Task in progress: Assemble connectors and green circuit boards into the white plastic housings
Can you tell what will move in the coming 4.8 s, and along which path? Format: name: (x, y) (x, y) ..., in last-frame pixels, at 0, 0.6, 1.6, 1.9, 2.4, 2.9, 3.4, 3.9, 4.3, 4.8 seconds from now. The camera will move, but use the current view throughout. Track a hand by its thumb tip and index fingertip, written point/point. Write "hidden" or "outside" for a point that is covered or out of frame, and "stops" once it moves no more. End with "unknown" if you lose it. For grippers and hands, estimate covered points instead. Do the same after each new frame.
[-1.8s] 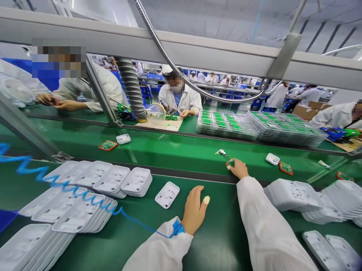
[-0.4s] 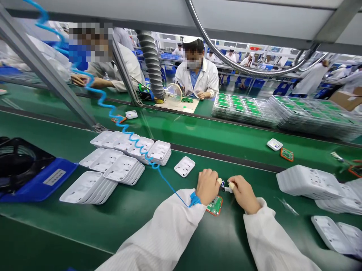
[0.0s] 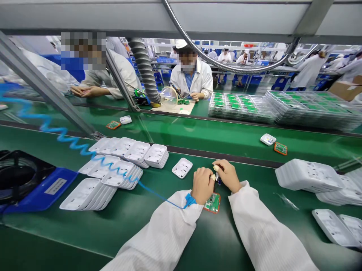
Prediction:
green circuit board with orange rim and wired connector: (213, 202) (216, 205) (211, 194) (211, 194) (211, 194) (210, 194) (206, 187) (203, 191) (212, 194) (215, 196)
white plastic housing: (182, 168) (182, 168) (182, 168) (182, 168) (182, 168) (182, 168) (180, 166) (186, 166) (207, 176) (208, 179)
left hand: (212, 176)/(212, 178) (219, 186)/(219, 187) (212, 176)/(213, 175) (214, 177)/(215, 177) (213, 177)/(214, 178) (211, 178)/(214, 180) (198, 164)/(200, 162) (179, 163)/(181, 162) (200, 176)/(207, 164) (205, 174)/(209, 170)
right hand: (217, 166)/(213, 165) (218, 169)/(215, 166) (221, 174)/(216, 174) (220, 175)/(216, 176) (220, 175)/(217, 177) (218, 176)/(216, 179) (222, 170)/(221, 166) (204, 169)/(204, 169) (214, 174)/(209, 170) (211, 174)/(211, 170)

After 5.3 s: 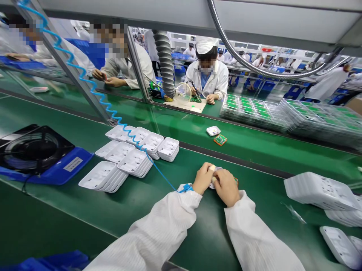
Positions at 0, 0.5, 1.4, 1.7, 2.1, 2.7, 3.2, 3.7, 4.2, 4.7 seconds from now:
green circuit board with orange rim and wired connector: (236, 183) (238, 183) (239, 181) (239, 182) (239, 184) (240, 186) (238, 130) stops
white plastic housing: (215, 178) (216, 178) (215, 178) (217, 178) (221, 181) (226, 166) (250, 136) stops
left hand: (212, 167)/(214, 169) (212, 169)/(215, 170) (210, 169)/(212, 169) (211, 169)/(214, 167) (215, 171)/(222, 169) (208, 165)/(210, 163) (212, 170)/(215, 168) (215, 174)/(218, 174) stops
right hand: (216, 178)/(215, 178) (220, 177)/(218, 178) (217, 179)/(216, 179) (218, 181)/(218, 182) (220, 184)/(219, 176) (229, 166)/(231, 165) (217, 172)/(214, 170) stops

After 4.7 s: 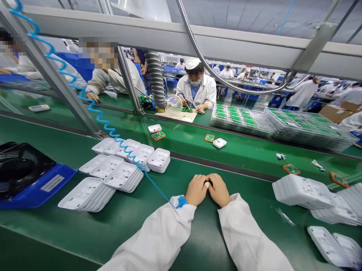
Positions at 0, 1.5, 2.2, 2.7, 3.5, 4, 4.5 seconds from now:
green circuit board with orange rim and wired connector: (291, 170) (291, 170) (291, 170) (247, 159) (212, 200) (209, 202) (206, 204)
left hand: (206, 183)/(209, 183) (206, 183)/(209, 183) (205, 183)/(209, 182) (205, 182)/(209, 181) (206, 182)/(211, 181) (222, 200)/(225, 196) (227, 209)/(228, 192)
right hand: (210, 183)/(206, 181) (210, 183)/(206, 182) (236, 160)/(238, 155) (246, 160)/(254, 162) (224, 193)/(222, 183) (222, 191)/(213, 184) (226, 186)/(216, 184)

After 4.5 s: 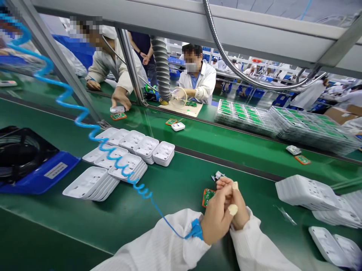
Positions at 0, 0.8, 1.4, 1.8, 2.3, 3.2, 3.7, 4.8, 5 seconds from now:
green circuit board with orange rim and wired connector: (209, 198) (209, 198) (216, 200) (216, 199) (213, 202) (214, 204) (212, 203) (219, 205) (217, 206)
white plastic housing: (163, 151) (163, 151) (163, 151) (163, 151) (163, 151) (163, 151) (163, 151) (205, 175) (204, 180)
left hand: (235, 206)/(235, 189) (209, 175)/(211, 177) (210, 178)/(215, 174) (216, 181)/(217, 179) (221, 185)/(218, 184) (218, 186)/(217, 187) (214, 184)/(212, 181) (205, 176)/(205, 172) (198, 173)/(199, 172)
right hand: (233, 183)/(222, 180) (234, 177)/(232, 176) (233, 179)/(230, 178) (234, 180)/(232, 177) (228, 185)/(223, 185) (226, 185)/(222, 188) (223, 181)/(219, 178) (222, 185)/(220, 181) (218, 186)/(214, 182)

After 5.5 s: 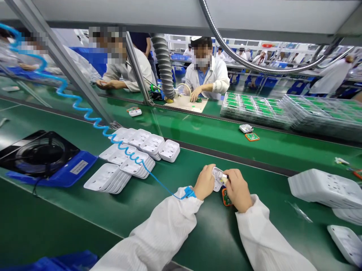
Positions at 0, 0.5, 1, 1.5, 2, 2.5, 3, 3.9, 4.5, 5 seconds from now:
green circuit board with orange rim and wired connector: (227, 196) (229, 199) (230, 198) (236, 192) (243, 186) (242, 186) (241, 187) (235, 175) (232, 169) (216, 136)
white plastic housing: (218, 179) (220, 181) (219, 182) (217, 180) (220, 183) (220, 183) (219, 183) (221, 185) (222, 152) (226, 130)
left hand: (209, 176)/(216, 165) (217, 182)/(221, 168) (218, 175)/(220, 172) (214, 171)/(215, 171) (215, 173)/(218, 174) (216, 173)/(219, 174) (216, 174)/(218, 174) (218, 175)/(225, 173) (208, 164)/(209, 161) (213, 168)/(214, 165)
right hand: (229, 179)/(223, 174) (230, 179)/(224, 174) (226, 178)/(224, 173) (220, 181)/(219, 179) (223, 181)/(221, 182) (224, 181)/(221, 183) (222, 183)/(219, 185) (223, 187)/(222, 177) (226, 155)/(227, 153) (279, 152)/(290, 152)

